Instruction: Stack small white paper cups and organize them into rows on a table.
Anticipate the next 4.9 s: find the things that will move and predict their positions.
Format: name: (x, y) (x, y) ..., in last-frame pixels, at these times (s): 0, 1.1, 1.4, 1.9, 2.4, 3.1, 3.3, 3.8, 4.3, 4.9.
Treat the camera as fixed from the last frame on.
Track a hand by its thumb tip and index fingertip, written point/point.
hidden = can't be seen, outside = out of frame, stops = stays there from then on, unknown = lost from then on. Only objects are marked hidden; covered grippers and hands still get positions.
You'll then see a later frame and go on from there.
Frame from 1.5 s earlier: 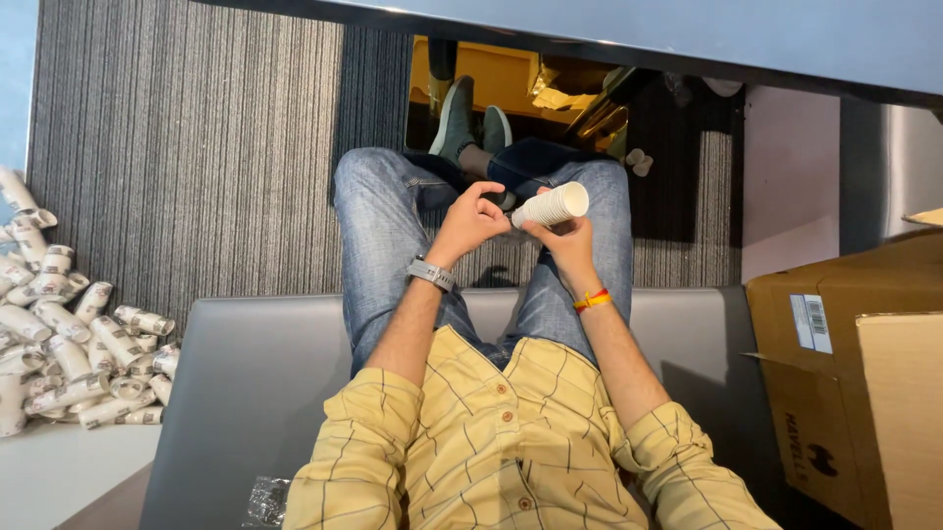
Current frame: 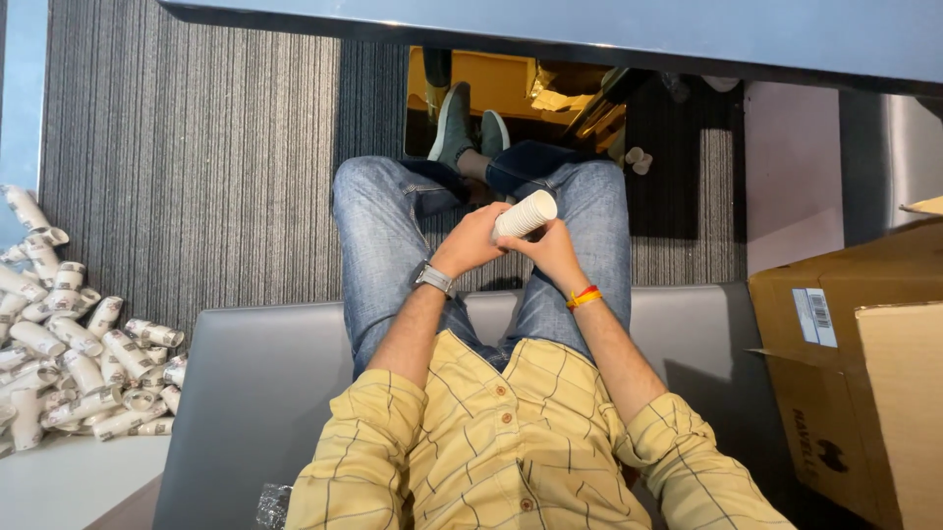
tall stack of white paper cups: (525, 216) (525, 210) (517, 212) (525, 205) (512, 206) (518, 223) (517, 219) (507, 231) (496, 218) (508, 220)
clear printed plastic sleeve: hidden hidden hidden (490, 213) (462, 196) (513, 219) (516, 220) (507, 230) (499, 223) (508, 222)
left hand: (511, 253)/(515, 209) (509, 254)/(511, 187) (506, 243)/(510, 188) (506, 226)/(501, 190) (503, 206)/(500, 197) (516, 227)/(516, 217) (520, 237)/(520, 226) (507, 217)/(507, 211) (490, 205)/(488, 198) (496, 217)/(495, 205)
right hand: (502, 243)/(511, 219) (524, 214)/(547, 186) (513, 216)/(517, 211) (526, 210)/(535, 201) (529, 207)/(518, 209) (518, 233)/(525, 197) (524, 227)/(526, 211) (516, 220)/(524, 220) (504, 239)/(508, 209) (523, 220)/(527, 215)

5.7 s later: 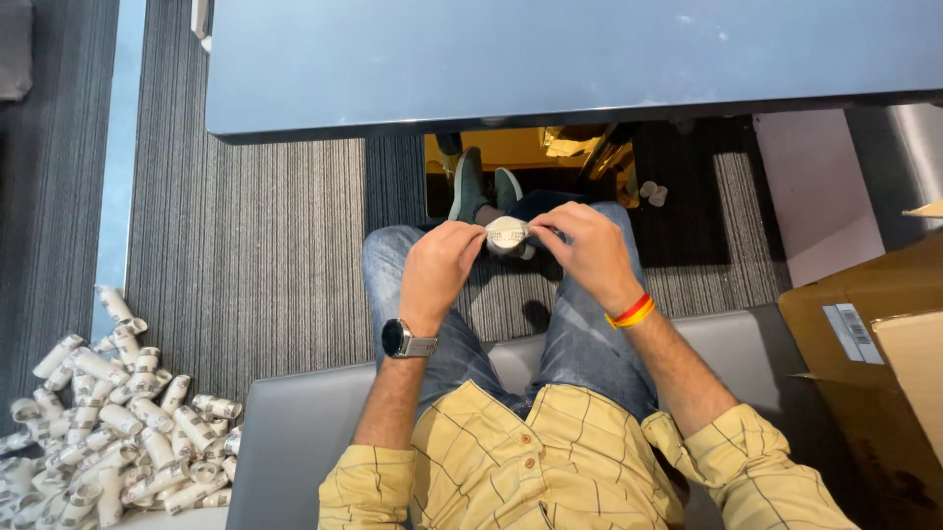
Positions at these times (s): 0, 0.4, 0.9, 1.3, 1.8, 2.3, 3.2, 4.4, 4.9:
tall stack of white paper cups: (507, 236) (537, 397) (515, 393) (575, 412) (634, 501) (551, 401) (536, 397) outside hidden
clear printed plastic sleeve: (507, 237) (531, 374) (515, 390) (572, 409) (634, 501) (551, 397) (536, 400) outside hidden
left hand: (482, 242)/(480, 232) (487, 307)/(488, 296) (497, 325)/(493, 316) (534, 375)/(538, 361) (567, 483)/(563, 472) (538, 390)/(530, 363) (554, 432)/(534, 369) (468, 17)/outside unknown
right hand: (535, 235)/(537, 226) (555, 291)/(552, 280) (562, 331)/(567, 320) (556, 364)/(561, 350) (569, 462)/(562, 449) (567, 351)/(567, 344) (535, 404)/(529, 368) (536, 343)/(539, 320) (527, 345)/(531, 331)

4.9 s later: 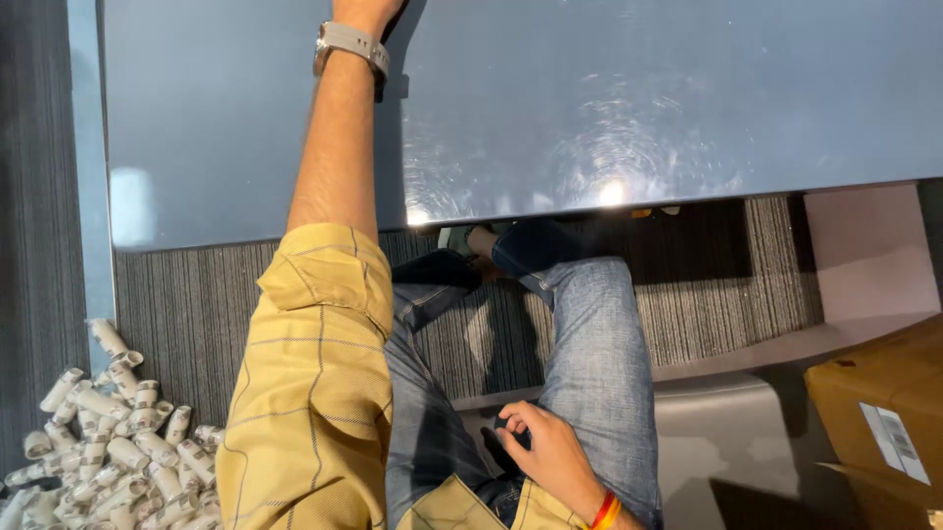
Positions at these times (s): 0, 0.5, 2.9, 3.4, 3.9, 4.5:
short stack of white paper cups: hidden hidden hidden (618, 501) (480, 372) (459, 360)

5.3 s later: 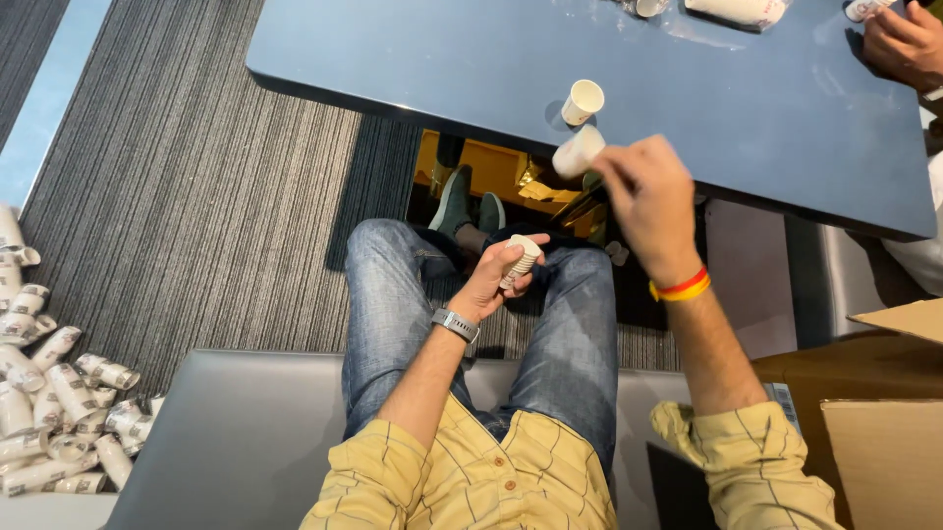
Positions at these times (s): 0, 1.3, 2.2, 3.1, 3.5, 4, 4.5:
small white paper cup: (582, 102) (551, 94) (507, 81) (581, 121) stops
small white paper cup: (578, 152) (554, 102) (521, 89) (589, 114) (589, 114) hidden hidden
small white paper cup: hidden hidden hidden hidden (571, 158) (589, 111) (589, 111)
left hand: (521, 244)/(543, 242) (524, 250)/(548, 240) (524, 248)/(548, 240) (512, 239)/(528, 233) stops
right hand: (590, 172)/(595, 160) (557, 99)/(546, 78) (524, 82)/(533, 56) (547, 227)/(546, 207) (585, 182)/(586, 169) (582, 170)/(589, 140) (601, 163)/(605, 151)

